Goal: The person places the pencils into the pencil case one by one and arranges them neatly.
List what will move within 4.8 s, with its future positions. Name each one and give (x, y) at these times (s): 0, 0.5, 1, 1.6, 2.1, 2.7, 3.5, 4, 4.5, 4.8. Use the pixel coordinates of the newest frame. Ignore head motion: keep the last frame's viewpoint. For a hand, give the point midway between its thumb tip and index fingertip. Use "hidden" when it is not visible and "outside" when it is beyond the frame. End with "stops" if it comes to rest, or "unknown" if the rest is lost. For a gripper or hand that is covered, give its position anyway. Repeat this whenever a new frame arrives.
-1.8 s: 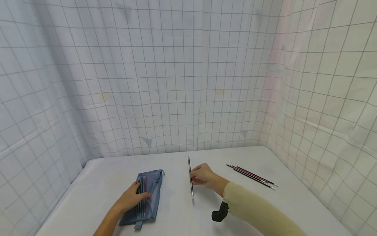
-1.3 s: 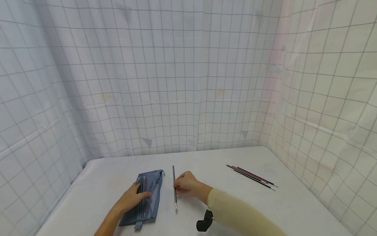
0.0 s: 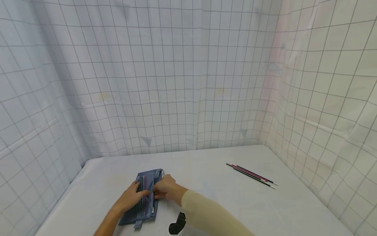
right hand: (148, 188) (147, 188) (149, 187) (156, 181) (166, 177) (182, 174) (205, 169) (220, 166) (236, 170) (242, 174)

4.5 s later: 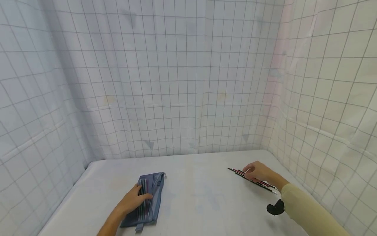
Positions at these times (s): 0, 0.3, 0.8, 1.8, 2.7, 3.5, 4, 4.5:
black pencil: (255, 183) (255, 183) (255, 183) (250, 178) (231, 175) (218, 175) (202, 178) (187, 184)
right hand: (238, 174) (244, 178) (246, 182) (242, 177) (222, 174) (209, 173) (193, 176) (178, 181)

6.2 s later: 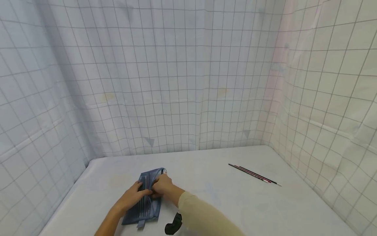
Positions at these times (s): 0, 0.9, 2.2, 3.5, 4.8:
right hand: (147, 188) (157, 183) (179, 174) (218, 163) (239, 172)

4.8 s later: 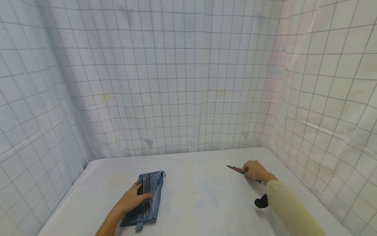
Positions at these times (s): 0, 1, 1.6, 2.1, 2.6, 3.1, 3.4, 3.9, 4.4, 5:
dark striped pencil: (246, 174) (245, 172) (238, 169) (230, 169) (219, 171) (206, 175) (195, 181) (183, 186) (174, 190) (162, 193)
right hand: (238, 174) (237, 173) (230, 169) (222, 170) (212, 171) (198, 175) (187, 180) (174, 183) (166, 187) (154, 189)

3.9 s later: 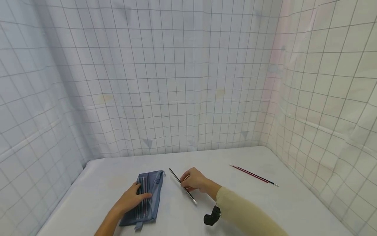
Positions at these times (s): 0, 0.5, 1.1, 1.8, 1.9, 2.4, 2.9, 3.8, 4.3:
dark striped pencil: (183, 186) (174, 191) (162, 194) hidden hidden hidden hidden hidden hidden
right hand: (174, 183) (166, 188) (154, 190) unknown

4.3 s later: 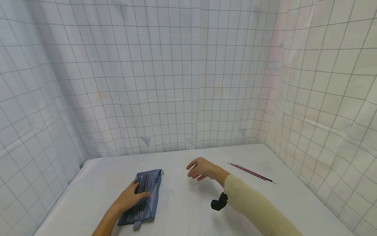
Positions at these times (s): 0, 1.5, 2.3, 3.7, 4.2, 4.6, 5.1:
red pencil: (247, 171) hidden (247, 171) (247, 166) (244, 162) (234, 160) (225, 158)
right hand: (181, 172) (219, 164) (237, 168) (237, 166) (235, 162) (226, 159) (215, 159)

